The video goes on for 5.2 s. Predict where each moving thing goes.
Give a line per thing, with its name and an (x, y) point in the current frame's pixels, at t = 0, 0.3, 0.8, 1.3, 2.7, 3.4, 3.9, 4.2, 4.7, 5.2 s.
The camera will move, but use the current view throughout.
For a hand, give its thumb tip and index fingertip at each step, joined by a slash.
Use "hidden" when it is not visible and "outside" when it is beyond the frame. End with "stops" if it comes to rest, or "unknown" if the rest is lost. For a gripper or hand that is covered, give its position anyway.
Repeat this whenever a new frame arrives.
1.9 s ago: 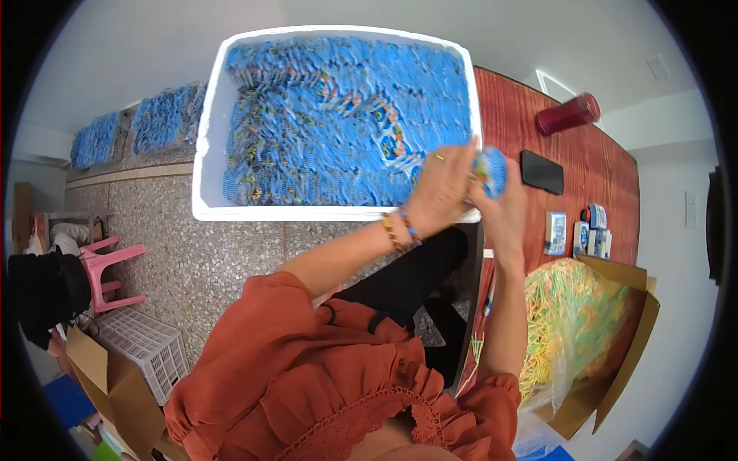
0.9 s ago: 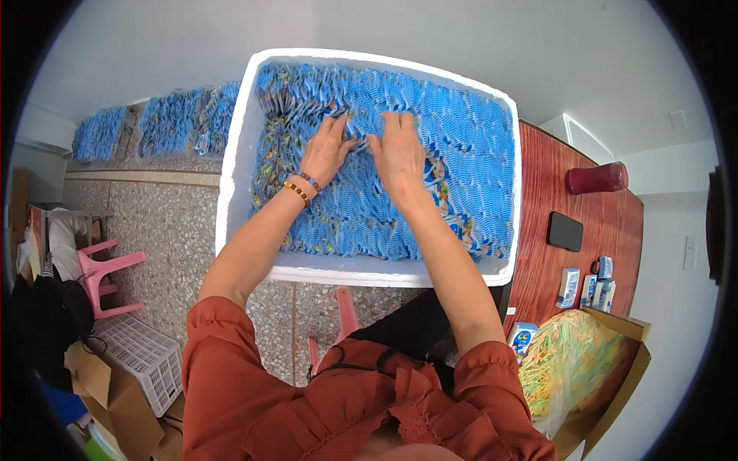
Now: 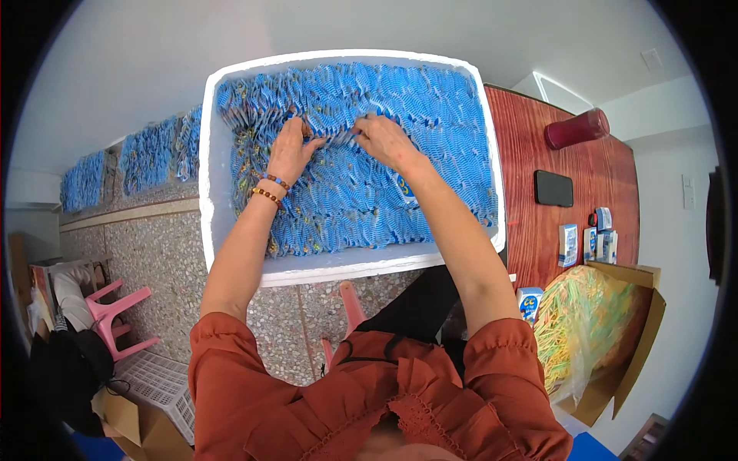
blue and white candy packet: (529, 304) (529, 304) (529, 304) (529, 304) (529, 347) (526, 358) (522, 349) (521, 348) (520, 348) (530, 353)
left hand: (322, 139)/(301, 133) (321, 140)/(300, 133) (297, 133)/(280, 129) (513, 271)/(514, 262) (540, 336)/(539, 336) (535, 339)/(531, 343) (534, 335)/(530, 340) (533, 335)/(529, 339) (532, 336)/(529, 338) (537, 341)/(533, 346)
right hand: (358, 135)/(359, 133) (373, 167)/(373, 164) (488, 267)/(493, 257) (521, 312)/(526, 313) (536, 353)/(534, 349) (523, 377)/(528, 371) (554, 373)/(555, 370) (550, 363)/(554, 359) (554, 374)/(554, 370) (553, 385)/(553, 378)

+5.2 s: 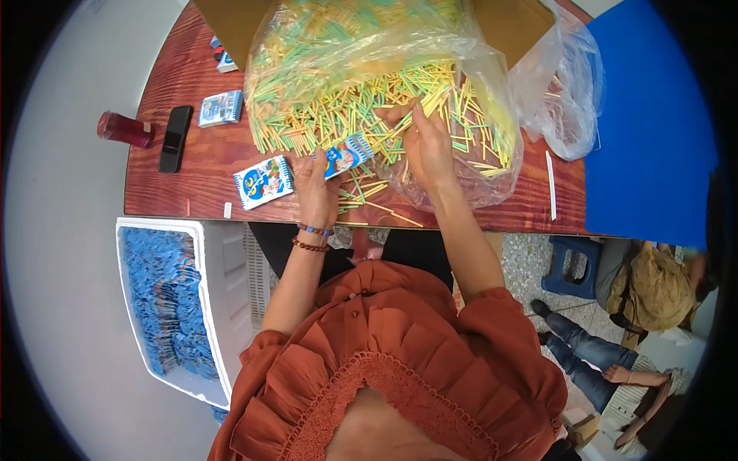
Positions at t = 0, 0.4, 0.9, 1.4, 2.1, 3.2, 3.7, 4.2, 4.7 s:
blue and white candy packet: (344, 156) (357, 152) (373, 145) (363, 146) (340, 152) (278, 173) (296, 160) (298, 162) (299, 175)
handful of yellow and green candy straws: (422, 109) (399, 126) (401, 126) (382, 123) hidden hidden hidden hidden hidden
left hand: (319, 151)/(328, 155) (332, 144)/(348, 148) (349, 137)/(363, 139) (339, 135)/(358, 135) (319, 146)/(335, 146) (261, 174)/(278, 155) (276, 169)/(281, 156) (275, 165)/(282, 155) (275, 171)/(284, 163)
right hand: (419, 104)/(403, 106) (391, 123)/(372, 119) (398, 126)/(383, 120) (380, 121)/(372, 99) (411, 135)/(414, 131) (278, 194)/(277, 167) (301, 163)/(302, 147) (354, 167)/(357, 164) (357, 156)/(358, 157)

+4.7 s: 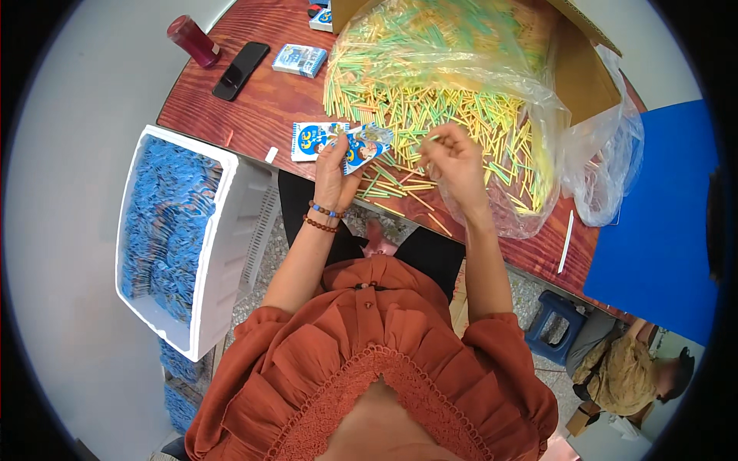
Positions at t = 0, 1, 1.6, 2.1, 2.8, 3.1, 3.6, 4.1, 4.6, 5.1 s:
blue and white candy packet: (364, 146) (359, 126) (300, 70) stops
blue and white candy packet: (318, 141) (318, 141) (318, 141) (318, 141) (378, 135) (374, 136) (383, 137) (386, 146) (387, 144) (394, 149)
blue and white candy packet: hidden hidden hidden hidden (393, 150) (407, 166) stops
left hand: (342, 135)/(353, 131) (336, 125)/(348, 118) (294, 70)/(295, 71) (291, 71)/(275, 68) (367, 124)/(374, 125) (377, 129)/(379, 130) (378, 131)/(381, 125) (380, 130)/(382, 128) (367, 125)/(378, 136) (374, 131)/(386, 142)
right hand: (424, 151)/(424, 153) (379, 119)/(375, 116) (367, 118)/(364, 115) (338, 127)/(347, 125) (397, 132)/(395, 136) (402, 132)/(398, 134) (402, 140)/(400, 138) (409, 145)/(405, 143) (439, 133)/(428, 134) (408, 169)/(405, 158)

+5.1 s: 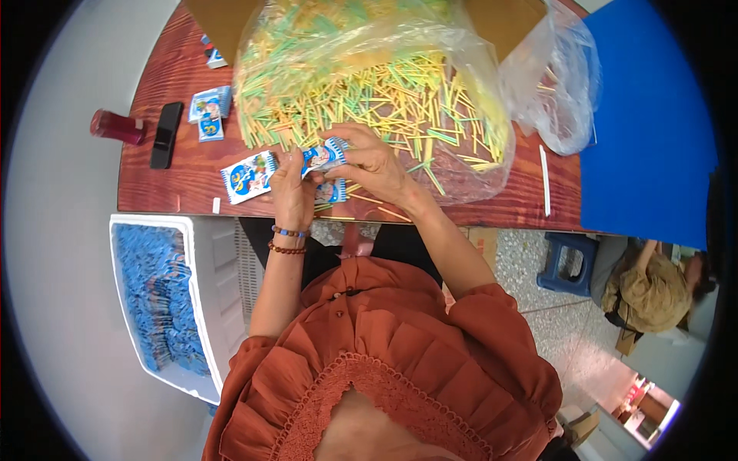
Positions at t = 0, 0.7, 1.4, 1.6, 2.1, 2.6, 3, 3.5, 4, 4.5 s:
blue and white candy packet: (323, 156) (310, 158) (313, 154) (316, 155) (343, 141) (337, 142) (333, 137) (316, 133) (315, 137) (311, 140)
handful of yellow and green candy straws: hidden hidden hidden (428, 78) (401, 103) (372, 121) (351, 116) hidden hidden hidden
left hand: (293, 149)/(309, 155) (283, 155)/(296, 161) (286, 154)/(298, 156) (290, 154)/(301, 158) (315, 140)/(330, 147) (308, 141)/(328, 142) (305, 139)/(322, 134) (291, 136)/(309, 129) (287, 141)/(303, 133) (285, 142)/(296, 137)
right hand: (337, 175)/(330, 165) (445, 122)/(450, 117) (404, 87)/(417, 77) (413, 78)/(423, 85) (406, 85)/(393, 87) (379, 107)/(363, 100) (361, 111)/(342, 102) (359, 110)/(353, 94) (405, 117)/(407, 113) (360, 107)/(357, 99)

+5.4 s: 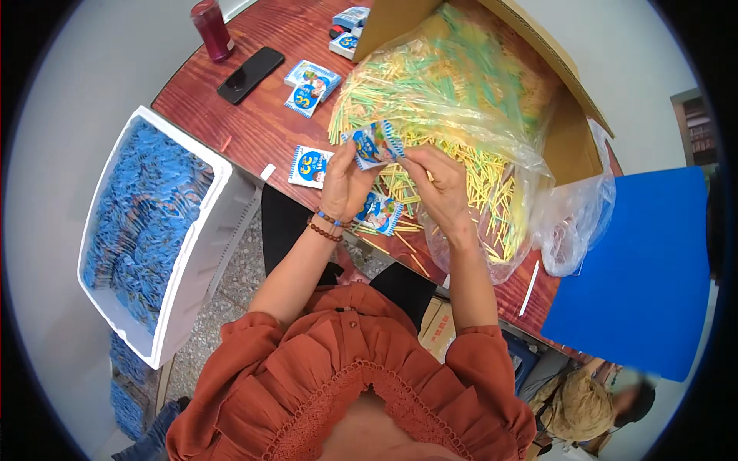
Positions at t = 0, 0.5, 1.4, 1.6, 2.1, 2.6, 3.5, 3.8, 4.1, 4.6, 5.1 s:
blue and white candy packet: (375, 145) (318, 95) (305, 96) stops
blue and white candy packet: (376, 212) (376, 212) (376, 212) (371, 209) (397, 197) (402, 199) (411, 194) (410, 203) (403, 193) (397, 191) (397, 193)
left hand: (354, 138)/(374, 132) (297, 115)/(310, 105) (281, 118)/(284, 112) (273, 132)/(275, 123) (389, 180)/(384, 164) (393, 183)/(396, 181) (391, 175)/(396, 185) (393, 180)/(399, 190) (384, 175)/(391, 181) (377, 174)/(387, 180) (378, 177)/(386, 178)
right hand: (410, 157)/(407, 153) (352, 88)/(348, 90) (343, 165)/(354, 150) (384, 196)/(395, 182) (412, 190)/(413, 191) (413, 195)/(410, 195) (418, 214)/(422, 203) (409, 222)/(409, 209) (477, 178)/(483, 168) (467, 180)/(479, 175) (483, 175)/(485, 175)

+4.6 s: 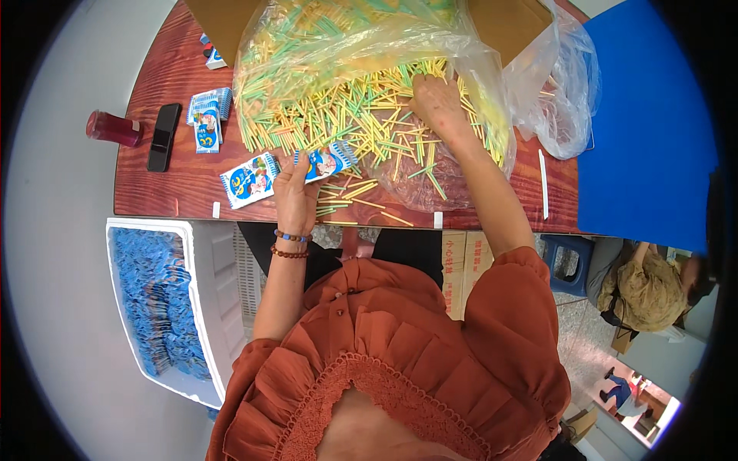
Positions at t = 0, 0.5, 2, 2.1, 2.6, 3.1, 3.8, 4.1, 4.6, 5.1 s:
blue and white candy packet: (326, 161) (328, 162) (306, 100) (307, 99) (317, 124) (317, 128) (323, 121) (314, 122) (314, 116) (287, 103)
handful of yellow and green candy straws: hidden (432, 87) (345, 141) (341, 140) (361, 91) (353, 101) (343, 101) hidden hidden hidden
left hand: (300, 156)/(313, 156) (304, 158)/(314, 153) (289, 115)/(308, 113) (284, 116)/(305, 115) (287, 123)/(305, 122) (292, 127)/(306, 127) (297, 121)/(313, 121) (293, 122)/(310, 113) (296, 123)/(311, 109) (273, 129)/(278, 115)
right hand: (411, 102)/(422, 90) (425, 88)/(429, 86) (355, 120)/(328, 129) (344, 127)/(314, 140) (370, 75)/(323, 71) (356, 88)/(314, 83) (345, 91)/(332, 73) (322, 94)/(324, 66) (328, 112)/(317, 106) (301, 96)/(296, 97)

